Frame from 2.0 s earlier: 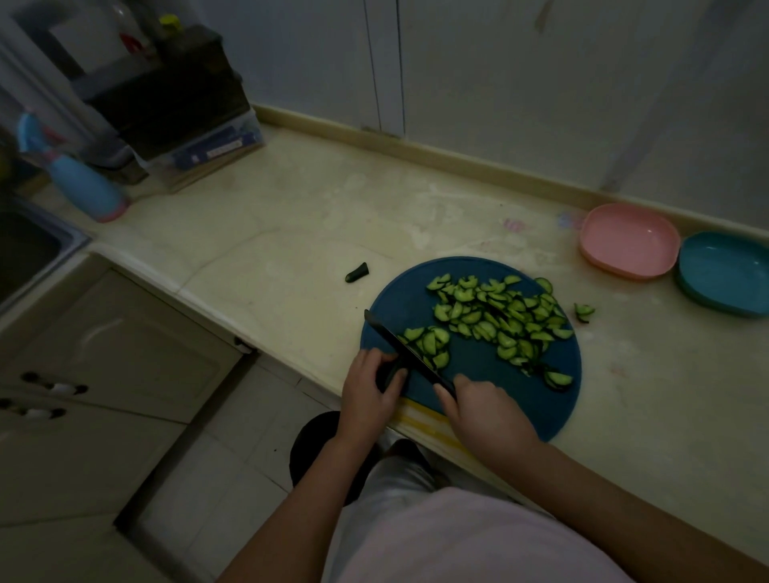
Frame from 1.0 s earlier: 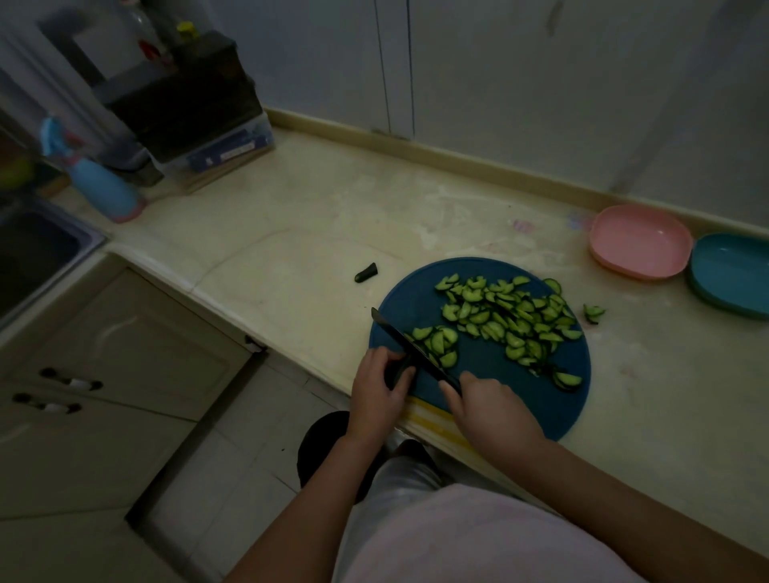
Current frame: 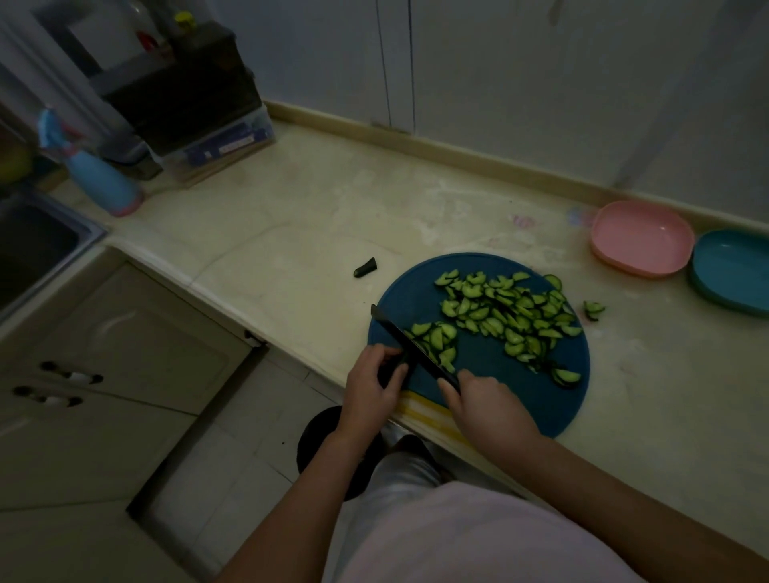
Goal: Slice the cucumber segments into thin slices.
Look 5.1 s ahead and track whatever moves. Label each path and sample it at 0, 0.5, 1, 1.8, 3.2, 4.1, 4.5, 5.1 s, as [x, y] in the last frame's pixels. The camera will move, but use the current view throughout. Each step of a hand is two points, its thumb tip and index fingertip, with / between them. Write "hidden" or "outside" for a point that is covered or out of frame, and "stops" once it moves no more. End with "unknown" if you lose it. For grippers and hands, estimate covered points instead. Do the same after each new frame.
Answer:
black kitchen knife: [421, 351] [416, 352] [418, 352] [417, 353] [414, 355] [431, 351] [451, 334] [438, 345]
dark green cucumber segment: [390, 367] [390, 367] [391, 369] [389, 371] [388, 373] [394, 373] [416, 353] [412, 354]
left hand: [403, 363]/[399, 356] [404, 363]/[400, 359] [403, 364]/[400, 359] [404, 369]/[399, 359] [403, 370]/[397, 364] [404, 376]/[400, 361] [428, 354]/[419, 343] [426, 353]/[416, 348]
right hand: [439, 373]/[459, 390] [435, 372]/[450, 383] [438, 373]/[453, 386] [435, 372]/[453, 382] [435, 375]/[453, 392] [448, 368]/[466, 385] [468, 357]/[487, 382] [456, 368]/[473, 384]

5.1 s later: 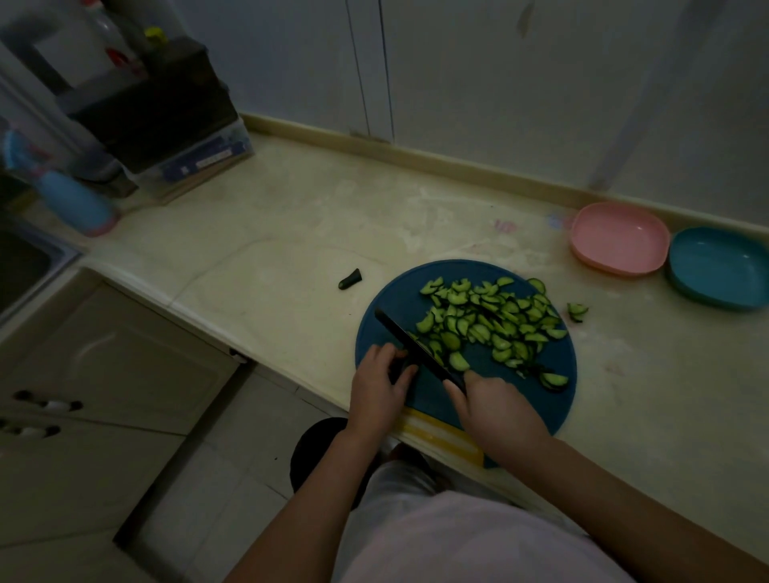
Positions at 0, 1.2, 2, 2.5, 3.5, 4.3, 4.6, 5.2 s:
dark green cucumber segment: [400, 365] [398, 368] [393, 371] [393, 372] [390, 372] [389, 372] [387, 373] [388, 380]
left hand: [414, 364]/[404, 359] [409, 368]/[404, 357] [407, 370]/[405, 355] [406, 371]/[403, 358] [406, 371]/[404, 357] [406, 371]/[401, 363] [399, 370]/[403, 359] [398, 370]/[397, 364]

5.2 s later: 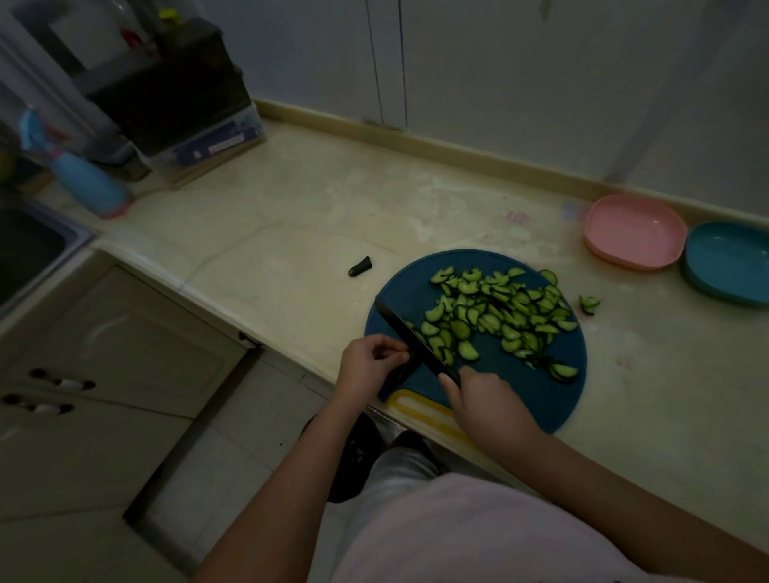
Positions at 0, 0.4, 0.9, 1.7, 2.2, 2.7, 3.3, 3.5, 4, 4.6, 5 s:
black kitchen knife: [423, 350] [422, 352] [427, 344] [464, 308] [464, 310] [425, 351] [425, 354] [426, 353] [446, 328] [427, 353] [430, 348]
dark green cucumber segment: [396, 367] [396, 371] [399, 368] [424, 373] [406, 359] [397, 370] [397, 369] [398, 370] [406, 365] [397, 371] [399, 369]
left hand: [407, 357]/[406, 351] [409, 356]/[393, 359] [413, 349]/[393, 358] [427, 370]/[421, 361] [411, 319]/[412, 317] [414, 354]/[399, 359] [415, 356]/[395, 361] [415, 356]/[397, 359] [399, 336]/[392, 336] [409, 361]/[394, 358] [414, 353]/[396, 364]
right hand: [442, 371]/[461, 390] [437, 369]/[455, 383] [444, 365]/[458, 386] [485, 335]/[492, 364] [484, 337]/[493, 367] [444, 373]/[465, 395] [446, 376]/[470, 402] [446, 378]/[470, 403] [466, 360]/[477, 389] [447, 380]/[466, 405] [450, 376]/[471, 398]

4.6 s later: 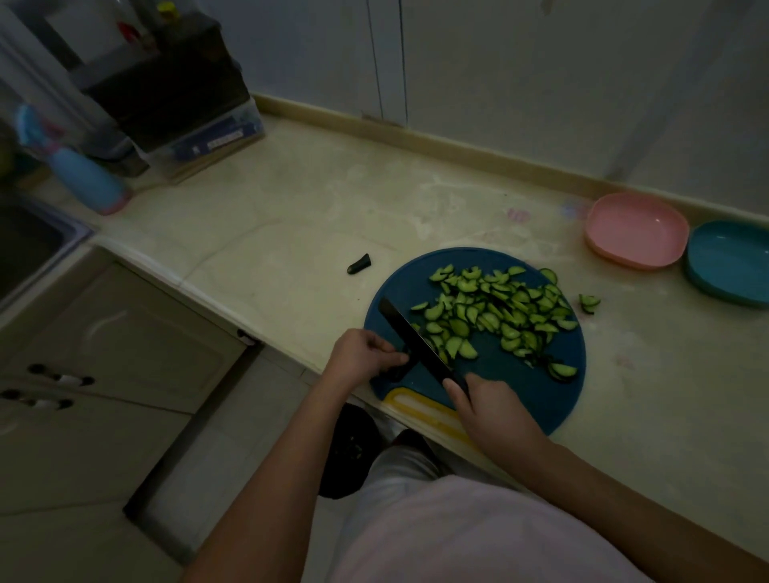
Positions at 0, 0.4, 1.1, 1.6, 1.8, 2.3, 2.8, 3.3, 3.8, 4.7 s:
black kitchen knife: [425, 352] [428, 347] [426, 349] [421, 352] [424, 351] [425, 353] [424, 353] [418, 350] [470, 287] [534, 342]
dark green cucumber segment: [395, 369] [397, 368] [397, 365] [396, 367] [396, 367] [395, 368] [395, 368] [390, 369] [363, 295] [363, 286]
left hand: [407, 359]/[392, 357] [412, 351]/[394, 362] [415, 350]/[393, 360] [413, 352]/[391, 360] [413, 353]/[393, 361] [412, 353]/[392, 364] [411, 352]/[390, 364] [415, 362]/[393, 362] [353, 288]/[348, 273] [493, 363]/[509, 291]
right hand: [445, 379]/[464, 404] [448, 375]/[468, 397] [447, 376]/[468, 398] [441, 375]/[461, 393] [445, 377]/[464, 397] [446, 379]/[465, 400] [444, 380]/[464, 402] [441, 375]/[461, 395] [481, 306]/[501, 319] [557, 428]/[564, 394]

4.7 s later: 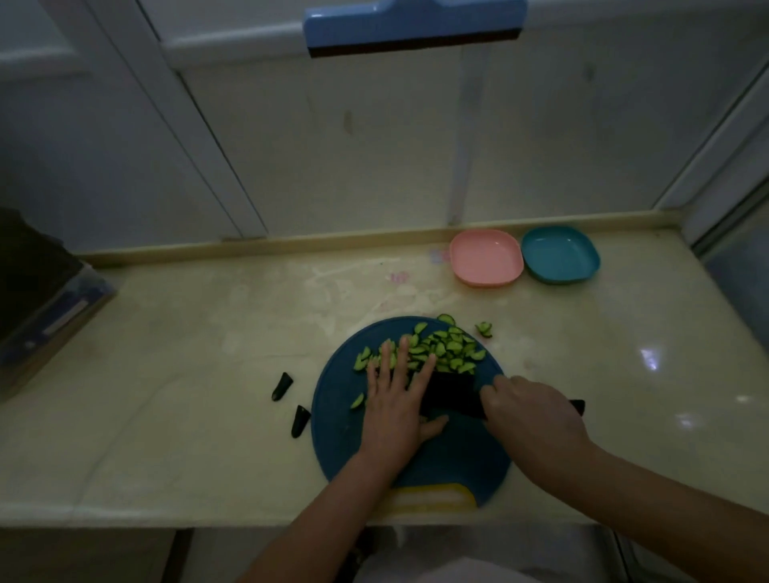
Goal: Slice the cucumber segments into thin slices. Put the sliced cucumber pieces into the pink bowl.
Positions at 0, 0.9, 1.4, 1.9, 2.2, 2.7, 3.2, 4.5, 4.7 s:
black kitchen knife: [466, 397] [541, 357] [518, 343] [515, 274] [480, 256] [504, 298] [563, 368] [570, 384] [580, 376]
round blue cutting board: [412, 409] [414, 414] [416, 415] [400, 407] [361, 375] [364, 368] [443, 368] [452, 367] [445, 369]
pink bowl: [485, 257] [485, 257] [485, 257] [485, 257] [488, 255] [510, 303] [582, 334] stops
pile of cucumber slices: [427, 353] [427, 353] [416, 372] [398, 364] [353, 331] [360, 323] [446, 326] [469, 325] [462, 325]
left hand: [442, 422]/[425, 354] [341, 418]/[314, 414] [319, 396]/[319, 423] [291, 390]/[312, 420] [256, 388]/[280, 412] [260, 375]/[285, 395] [346, 335]/[368, 363] [364, 346]/[382, 366] [359, 349]/[377, 369]
right hand: [517, 461]/[508, 433] [535, 393]/[539, 404] [511, 375]/[514, 395] [537, 306]/[531, 304] [504, 280]/[502, 286] [534, 328]/[537, 339] [572, 386]/[595, 411] [594, 400]/[615, 398] [613, 391]/[630, 392]

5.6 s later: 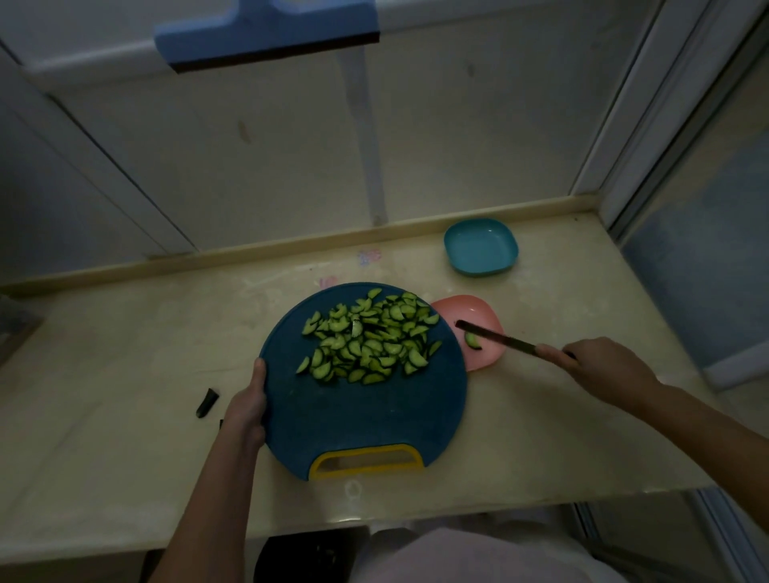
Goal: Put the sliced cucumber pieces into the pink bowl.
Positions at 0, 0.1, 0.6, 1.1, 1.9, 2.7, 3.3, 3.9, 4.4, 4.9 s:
black kitchen knife: [507, 341] [493, 341] [436, 341] [436, 344] [470, 336] [462, 408] [480, 369] [477, 339] [489, 362] [488, 373]
round blue cutting board: [363, 380] [367, 380] [389, 403] [386, 401] [382, 398] [370, 391] [372, 391] [366, 376] [361, 377] [369, 392]
pile of cucumber slices: [368, 338] [372, 337] [395, 360] [394, 360] [397, 355] [394, 350] [389, 348] [378, 334] [374, 336] [383, 350]
left hand: [264, 355]/[287, 381] [267, 351]/[289, 378] [296, 358]/[312, 388] [292, 361]/[311, 391] [290, 362]/[309, 390] [280, 342]/[296, 373] [285, 351]/[304, 377] [274, 347]/[294, 372] [269, 341]/[289, 370] [284, 344]/[299, 373]
right hand: [537, 349]/[580, 377] [523, 346]/[566, 378] [457, 354]/[485, 396] [457, 356]/[454, 358] [491, 349]/[507, 395] [497, 411]/[534, 421] [513, 371]/[540, 389] [505, 335]/[533, 353] [525, 367]/[543, 397] [520, 389]/[543, 423]

